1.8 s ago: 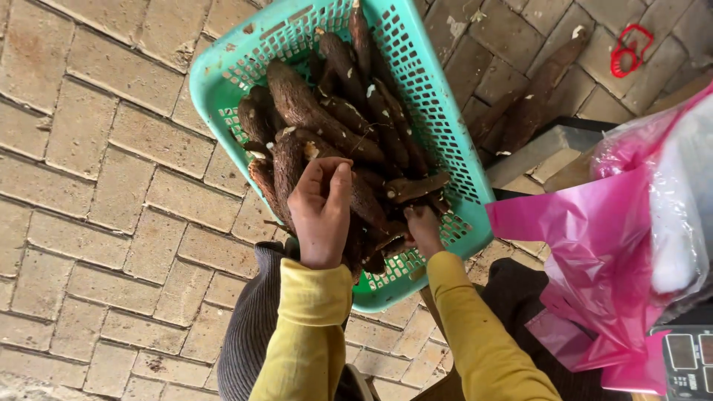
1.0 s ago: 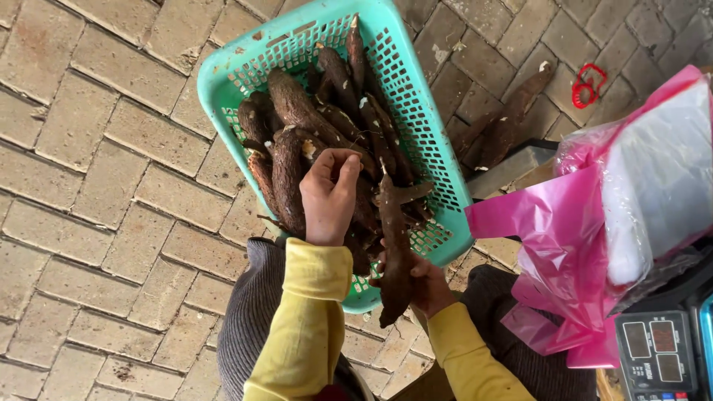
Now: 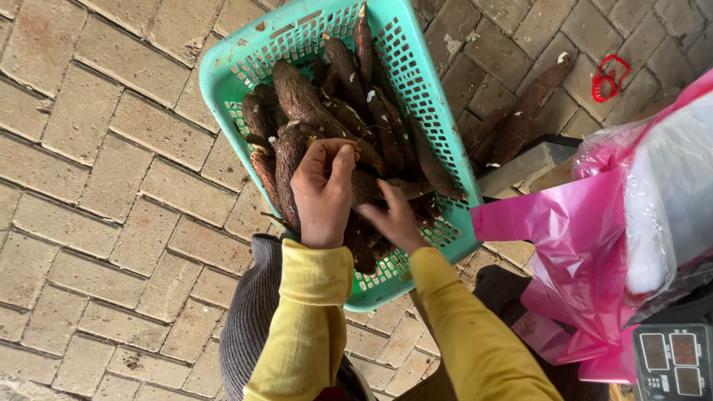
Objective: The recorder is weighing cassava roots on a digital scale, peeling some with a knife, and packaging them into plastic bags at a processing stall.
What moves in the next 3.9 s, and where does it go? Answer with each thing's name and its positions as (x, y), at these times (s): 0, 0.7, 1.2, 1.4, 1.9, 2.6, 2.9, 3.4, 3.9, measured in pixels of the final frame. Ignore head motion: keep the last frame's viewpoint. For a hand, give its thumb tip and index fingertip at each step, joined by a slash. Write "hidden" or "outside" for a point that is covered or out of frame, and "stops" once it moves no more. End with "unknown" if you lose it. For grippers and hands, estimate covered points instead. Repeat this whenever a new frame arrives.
bent cassava root with white cut end: (370, 187) (386, 117) (386, 94) stops
long thick curved cassava root: hidden hidden (349, 201) (364, 177) (445, 143) (397, 159) (343, 101) (286, 106) (233, 126)
thin cassava root with white tip: hidden hidden hidden hidden (348, 216) (355, 220) (358, 221) (361, 222) (414, 186)
left hand: (347, 148)/(351, 147) (336, 147)/(342, 147) (323, 145)/(329, 144) (324, 145)/(331, 146) (327, 147)/(333, 146) (357, 160)/(335, 139) (352, 164)/(313, 127) (314, 147)/(260, 126) (280, 155)/(227, 141)
right hand: (365, 206)/(381, 179) (430, 154)/(437, 143) (348, 235)/(360, 220) (386, 233)/(378, 231) (420, 210)/(446, 196) (436, 241)/(390, 224) (382, 216)/(374, 196) (359, 242)/(361, 231) (405, 190)/(413, 170)

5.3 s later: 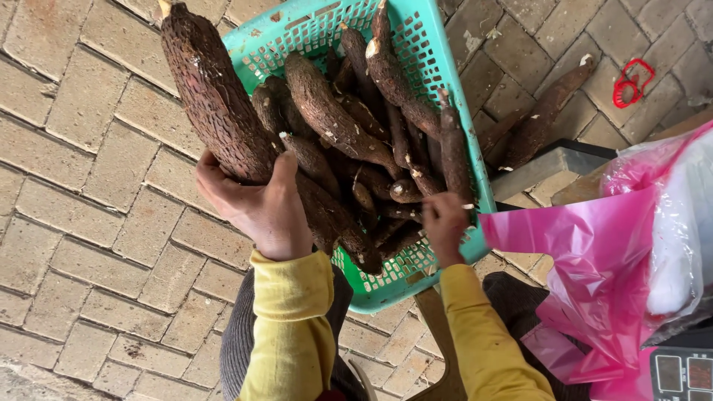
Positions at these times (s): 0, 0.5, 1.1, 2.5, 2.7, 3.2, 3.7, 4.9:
long thick curved cassava root: (234, 123) (248, 129) (256, 126) (328, 196) (332, 201) (320, 210) (343, 203) (342, 163)
medium dark cassava root: (455, 154) (440, 188) stops
small cassava root with stringy tail: (405, 190) (380, 203) (442, 187) outside outside outside stops
left hand: (283, 155)/(212, 147) (293, 162)/(237, 149) (299, 163)/(238, 148) (352, 200)/(310, 187) (359, 208)/(317, 199) (359, 232)/(315, 215) (378, 238)/(347, 206) outside/(320, 397)
right hand: (426, 207)/(428, 197) (383, 202)/(385, 192) (447, 208)/(415, 190) outside outside outside outside outside/(487, 397)

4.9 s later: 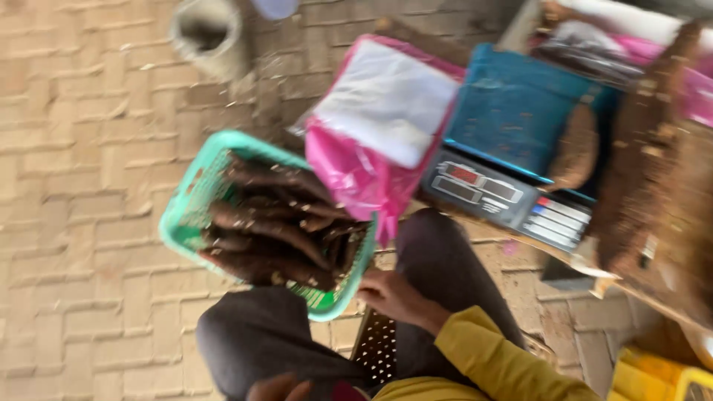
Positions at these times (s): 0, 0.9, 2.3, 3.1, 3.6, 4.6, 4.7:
clear plastic bag: hidden hidden (381, 120) (374, 118) (413, 181) (514, 345) (528, 345)
left hand: (302, 387)/(285, 382) (309, 246)/(314, 252) (380, 190)/(370, 166) (387, 186)/(379, 162) (386, 192)/(381, 162) (419, 284)/(451, 318) (425, 290)/(451, 329)
right hand: (357, 296)/(355, 292) (354, 313)/(357, 307) (388, 160)/(387, 156) (358, 184)/(360, 179) unknown

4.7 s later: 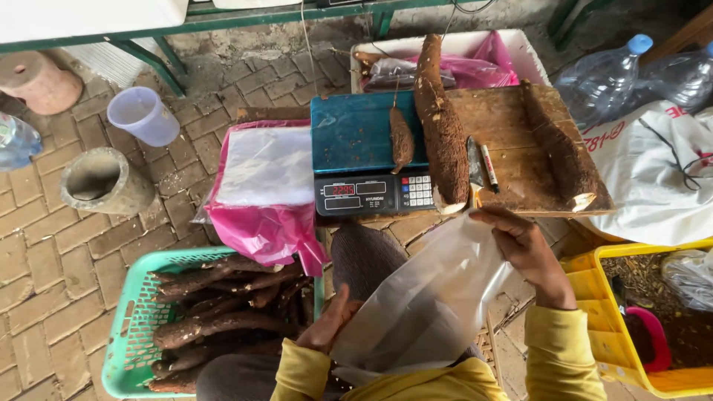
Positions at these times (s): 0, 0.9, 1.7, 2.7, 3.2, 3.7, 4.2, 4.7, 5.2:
clear plastic bag: (421, 299) (346, 246) (355, 238) (391, 256) (352, 269) (383, 278) (404, 291) (396, 266) (343, 263)
left hand: (341, 286)/(375, 313) (360, 303)/(364, 292) (320, 291)/(317, 280) (313, 296)/(305, 295) (375, 304)/(360, 293) (352, 290)/(344, 299) (331, 308)/(330, 321) (376, 319)/(355, 295) (324, 308)/(296, 281)
right hand: (496, 230)/(477, 215) (380, 312)/(372, 288) (391, 289)/(397, 289) (473, 229)/(463, 230) (406, 298)/(384, 291) (432, 260)/(430, 247) (379, 309)/(366, 291) (400, 288)/(402, 252) (400, 287)/(410, 238)

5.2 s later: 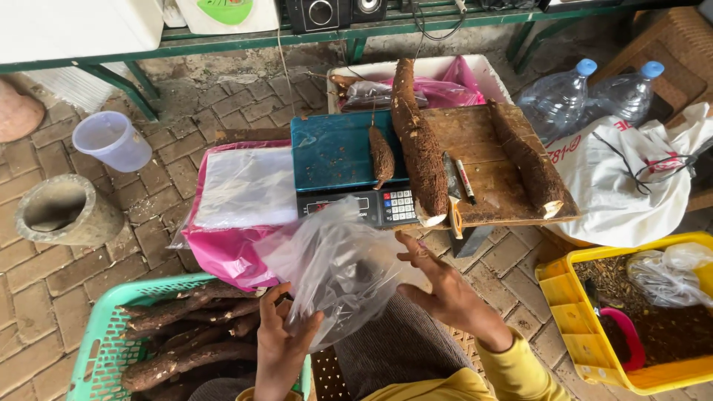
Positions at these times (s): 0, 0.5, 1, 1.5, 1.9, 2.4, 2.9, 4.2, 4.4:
very large cassava root with nicked skin: (418, 141) (418, 141) (418, 141) (418, 141) (418, 141) (418, 141) (418, 141) (446, 127) (458, 128)
clear plastic bag: (340, 270) (357, 289) (382, 284) (362, 299) (367, 295) (364, 296) (365, 292) (355, 278) (354, 276)
left hand: (320, 315)/(293, 287) (346, 332)/(354, 321) (351, 321)/(349, 311) (308, 305)/(320, 305) (311, 303)/(315, 297) (303, 306)/(296, 295) (303, 302)/(297, 290) unknown
right hand: (397, 292)/(409, 242) (377, 294)/(374, 280) (399, 277)/(401, 257) (361, 377)/(343, 354) (388, 358)/(370, 344) (484, 221)/(475, 220) (464, 224)/(457, 214) (429, 153)/(441, 143) (446, 176)/(459, 154)

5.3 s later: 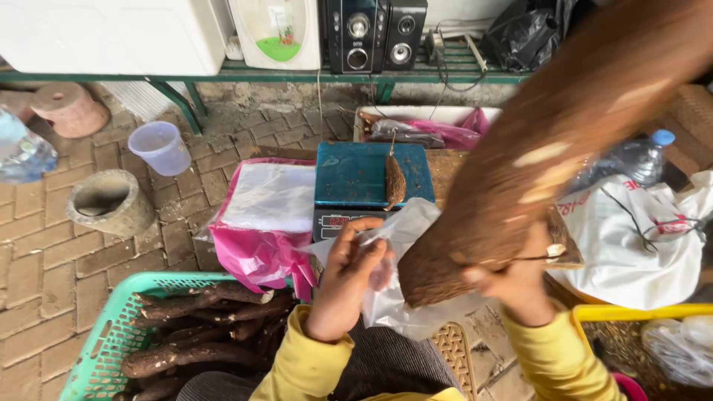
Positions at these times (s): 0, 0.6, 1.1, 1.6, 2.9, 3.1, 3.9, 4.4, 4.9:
very large cassava root with nicked skin: (551, 145) (337, 306) (332, 358) (356, 359) (355, 344) (355, 341) (349, 356) (350, 351) (378, 338)
clear plastic bag: (401, 262) (413, 321) (418, 327) (422, 325) (407, 310) (409, 304) (417, 297) (414, 295) (409, 295)
left hand: (382, 246)/(381, 228) (325, 293)/(320, 272) (317, 350)/(328, 328) (316, 357)/(334, 333) unknown
right hand: (467, 270)/(504, 195) (420, 366)/(392, 305) (426, 383)/(386, 328) (453, 312)/(460, 298) (447, 288)/(436, 263) (440, 283)/(427, 268) (414, 316)/(404, 308) (413, 316)/(404, 308) (431, 275)/(430, 264)

